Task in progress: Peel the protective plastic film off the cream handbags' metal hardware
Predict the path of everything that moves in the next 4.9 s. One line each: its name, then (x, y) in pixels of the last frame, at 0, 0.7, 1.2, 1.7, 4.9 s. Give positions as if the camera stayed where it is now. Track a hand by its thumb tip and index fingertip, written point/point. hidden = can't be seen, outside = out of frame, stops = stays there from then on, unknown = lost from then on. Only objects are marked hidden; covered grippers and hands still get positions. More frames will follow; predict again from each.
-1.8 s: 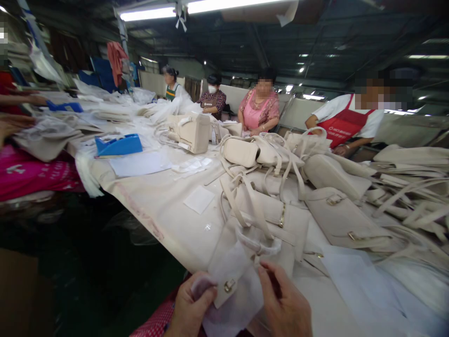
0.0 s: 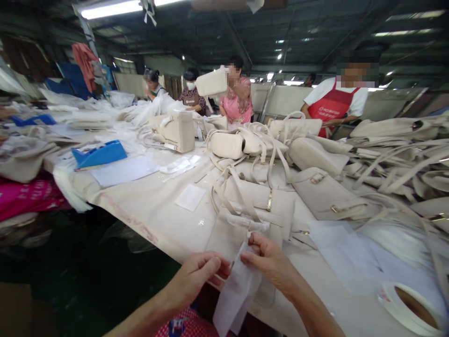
large white protective sheet: (237, 290) (255, 294) (266, 297) (270, 303) (246, 293)

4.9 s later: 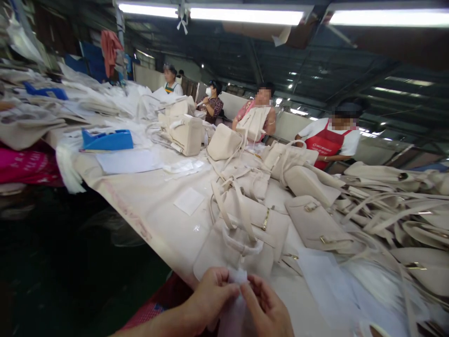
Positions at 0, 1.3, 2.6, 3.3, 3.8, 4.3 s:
large white protective sheet: (235, 301) (236, 311) hidden hidden (233, 273) (232, 275)
piece of clear tape: hidden hidden hidden outside outside (233, 274)
left hand: (243, 287)/(240, 289) (247, 281)/(238, 279) unknown

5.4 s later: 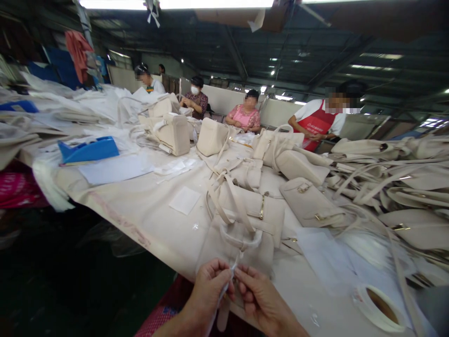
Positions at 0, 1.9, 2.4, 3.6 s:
cream handbag: (235, 257) (222, 239) (243, 209) (253, 232)
large white protective sheet: (226, 288) (232, 252) hidden hidden
right hand: (232, 268)/(236, 277) (216, 224)/(226, 226) (297, 132)/(283, 123) (281, 184)/(272, 180)

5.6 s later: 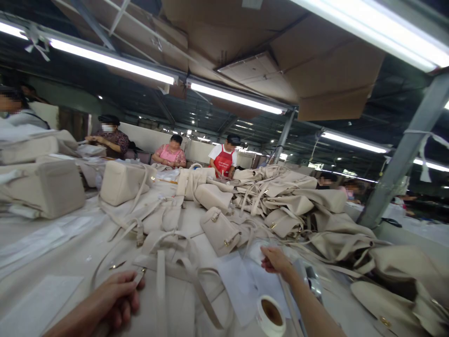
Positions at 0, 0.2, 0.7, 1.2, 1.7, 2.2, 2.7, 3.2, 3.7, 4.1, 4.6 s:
cream handbag: (158, 300) (157, 304) (157, 305) (148, 330) outside outside outside outside outside outside outside
small white protective sheet: hidden hidden (249, 266) (240, 256) (118, 336) (138, 310) (128, 307) (130, 308) (131, 306) outside outside
left hand: (144, 280)/(140, 287) (145, 281)/(140, 288) (146, 280)/(140, 288) (148, 277)/(138, 285) (136, 284)/(132, 288) (125, 305)/(125, 311) (120, 302)/(123, 312) (120, 301)/(122, 310) outside outside (129, 330)/outside
right hand: (258, 247)/(260, 257) (255, 268)/(258, 272) (249, 269)/(252, 270) (240, 254)/(242, 257) (123, 326)/(120, 314) (136, 308)/(145, 288) (129, 295)/(143, 283) (130, 289)/(146, 275) (128, 295)/(142, 286) (115, 321)/(135, 308) (115, 329)/(132, 318)

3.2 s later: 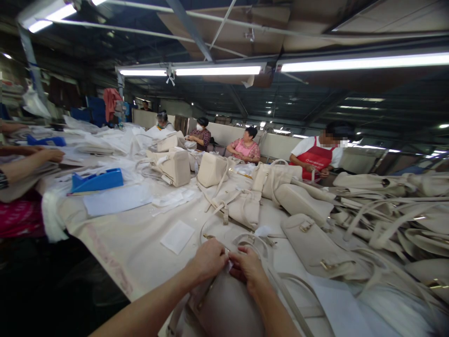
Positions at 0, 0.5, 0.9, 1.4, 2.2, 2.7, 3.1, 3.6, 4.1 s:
cream handbag: (228, 300) (226, 293) (225, 302) (222, 310) (223, 307) (222, 302) (223, 297) stops
small white protective sheet: (229, 265) (230, 265) (227, 282) (224, 290) (222, 286) (221, 279) (222, 275) (221, 275) (222, 270)
left hand: (224, 256)/(224, 263) outside/(225, 294) (208, 288)/(211, 281) (231, 281)/(225, 282) (228, 279)/(222, 275) (220, 273)/(223, 273) (221, 270)/(224, 270) stops
right hand: (228, 251)/(237, 247) (228, 255)/(235, 254) (225, 268)/(235, 268) (223, 273)/(231, 273) (223, 275)/(225, 279) (222, 269)/(223, 264) (226, 264)/(228, 265) (224, 265)/(226, 269) (223, 264)/(224, 268)

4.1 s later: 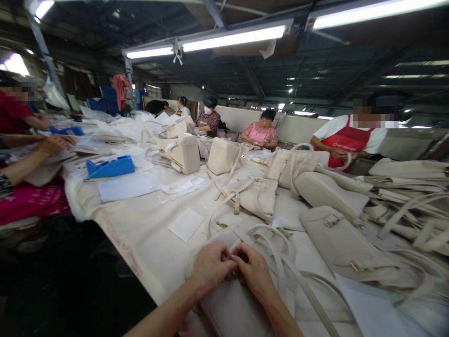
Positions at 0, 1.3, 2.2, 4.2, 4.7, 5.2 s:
cream handbag: (232, 292) (232, 291) (232, 291) hidden (236, 283) (238, 293)
right hand: (232, 256)/(233, 260) (233, 261)/(224, 258) (235, 264)/(229, 266) unknown

